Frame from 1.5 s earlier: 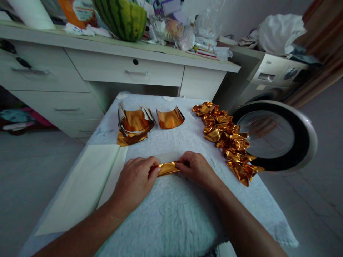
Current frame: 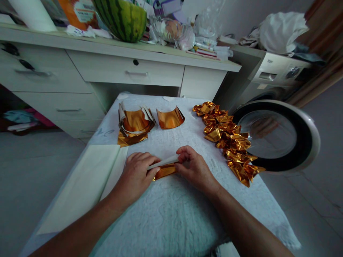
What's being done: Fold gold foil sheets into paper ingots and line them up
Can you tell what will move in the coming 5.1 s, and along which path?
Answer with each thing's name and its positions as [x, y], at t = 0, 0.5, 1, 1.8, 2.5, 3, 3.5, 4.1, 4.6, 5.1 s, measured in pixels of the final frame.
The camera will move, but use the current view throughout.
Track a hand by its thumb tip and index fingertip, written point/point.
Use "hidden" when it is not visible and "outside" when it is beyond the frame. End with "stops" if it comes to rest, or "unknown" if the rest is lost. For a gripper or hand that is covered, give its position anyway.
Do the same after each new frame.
gold foil sheet with white backing: [165, 166] [163, 164] [164, 164] [165, 164] [164, 167] [169, 164] stops
left hand: [158, 167]/[160, 164] [160, 164]/[162, 164] [162, 166]/[163, 165] [162, 166]/[163, 167] [162, 170]/[163, 152] [169, 175]/[176, 170] [170, 180]/[179, 176] [168, 180]/[178, 173] [167, 178]/[177, 172] [166, 176]/[177, 171]
right hand: [177, 166]/[176, 155] [177, 162]/[177, 164] [178, 162]/[179, 165] [178, 160]/[179, 165] [176, 158]/[175, 162] [176, 159]/[175, 164] [179, 159]/[179, 162] [179, 159]/[179, 161] stops

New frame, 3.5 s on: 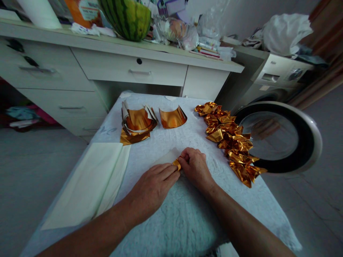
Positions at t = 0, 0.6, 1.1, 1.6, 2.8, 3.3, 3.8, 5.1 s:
left hand: [172, 180]/[181, 175] [169, 179]/[180, 173] [169, 177]/[179, 171] [168, 175]/[179, 170] [171, 177]/[179, 170] [172, 177]/[179, 171] [161, 188]/[172, 177] [163, 193]/[168, 182]
right hand: [181, 158]/[181, 162] [181, 158]/[181, 161] [182, 158]/[181, 160] [182, 157]/[183, 160] [180, 157]/[184, 159] [184, 161]/[178, 163] [181, 163]/[177, 165] [173, 170]/[176, 159]

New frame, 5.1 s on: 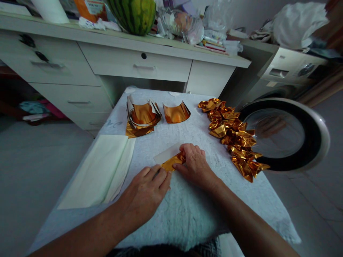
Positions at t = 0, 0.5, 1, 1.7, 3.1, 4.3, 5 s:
gold foil sheet with white backing: [170, 158] [172, 158] [176, 155] [173, 157] [171, 148] [167, 161] [171, 163]
left hand: [166, 184]/[171, 174] [166, 182]/[171, 174] [172, 177]/[174, 172] [168, 161]/[170, 149] [162, 147]/[155, 134] [158, 152]/[163, 144] [168, 165]/[171, 165]
right hand: [176, 163]/[179, 152] [187, 156]/[190, 144] [192, 149]/[189, 149] [183, 153]/[185, 151] [184, 150]/[188, 152] [171, 168]/[166, 170] [175, 182]/[176, 172]

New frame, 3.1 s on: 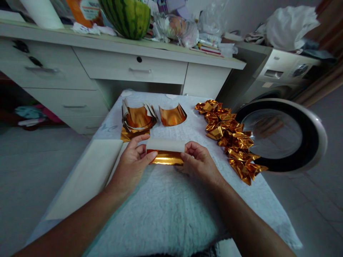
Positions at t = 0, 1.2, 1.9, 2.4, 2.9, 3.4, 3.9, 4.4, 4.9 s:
gold foil sheet with white backing: [166, 152] [163, 165] [167, 167] [165, 166] [162, 163] [161, 162] [167, 166] [168, 167] [166, 164]
left hand: [157, 150]/[150, 137] [154, 156]/[159, 147] [164, 169]/[167, 169] [161, 177]/[165, 175] [154, 162]/[158, 166] [152, 161]/[156, 165] [159, 166]/[156, 165] [162, 167]/[163, 170] [161, 178]/[166, 174]
right hand: [180, 154]/[184, 155] [167, 172]/[162, 174] [172, 187]/[172, 176] [170, 179]/[171, 178] [165, 175]/[158, 174] [168, 180]/[159, 179] [182, 191]/[170, 189] [175, 187]/[172, 179] [174, 177]/[171, 178]

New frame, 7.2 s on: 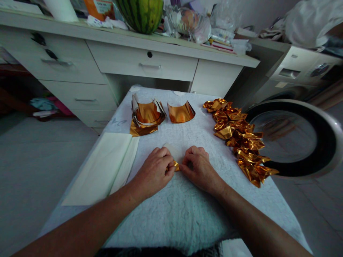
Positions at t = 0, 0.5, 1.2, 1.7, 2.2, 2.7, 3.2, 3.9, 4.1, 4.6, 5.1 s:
left hand: [171, 165]/[171, 171] [173, 165]/[171, 171] [171, 167]/[178, 168] [171, 168]/[178, 168] [172, 168]/[178, 167] [175, 166]/[176, 167] [174, 167]/[178, 166] [175, 167]/[177, 167] [174, 167]/[177, 167] [175, 167]/[178, 169] [164, 154]/[162, 148]
right hand: [181, 166]/[184, 169] [181, 165]/[184, 168] [181, 166]/[183, 165] [175, 167]/[182, 163] [182, 165]/[182, 151] [183, 167]/[182, 144] [188, 168]/[182, 144] [183, 166]/[181, 143] [186, 167]/[180, 144] [183, 166]/[184, 149] [181, 167]/[181, 152]

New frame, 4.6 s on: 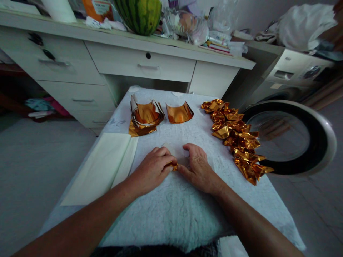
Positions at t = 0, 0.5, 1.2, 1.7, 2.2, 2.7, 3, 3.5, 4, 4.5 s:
gold foil sheet with white backing: [176, 161] [170, 158] [175, 149] [179, 151] [180, 154] [182, 158] [182, 159] [181, 162] stops
left hand: [173, 166]/[176, 168] [162, 154]/[160, 148] [165, 148]/[161, 146] [167, 158]/[168, 136] [164, 158]/[175, 154] [178, 175]/[181, 174] [178, 177]/[182, 175] [179, 176]/[183, 176] [175, 170]/[176, 174] [172, 170]/[174, 172]
right hand: [181, 165]/[182, 148] [180, 167]/[180, 152] [184, 155]/[187, 144] [190, 149]/[195, 141] [189, 150]/[194, 145] [188, 155]/[188, 144] [188, 156]/[187, 146] [188, 159]/[186, 161] [183, 174]/[182, 172] [181, 173]/[183, 171]

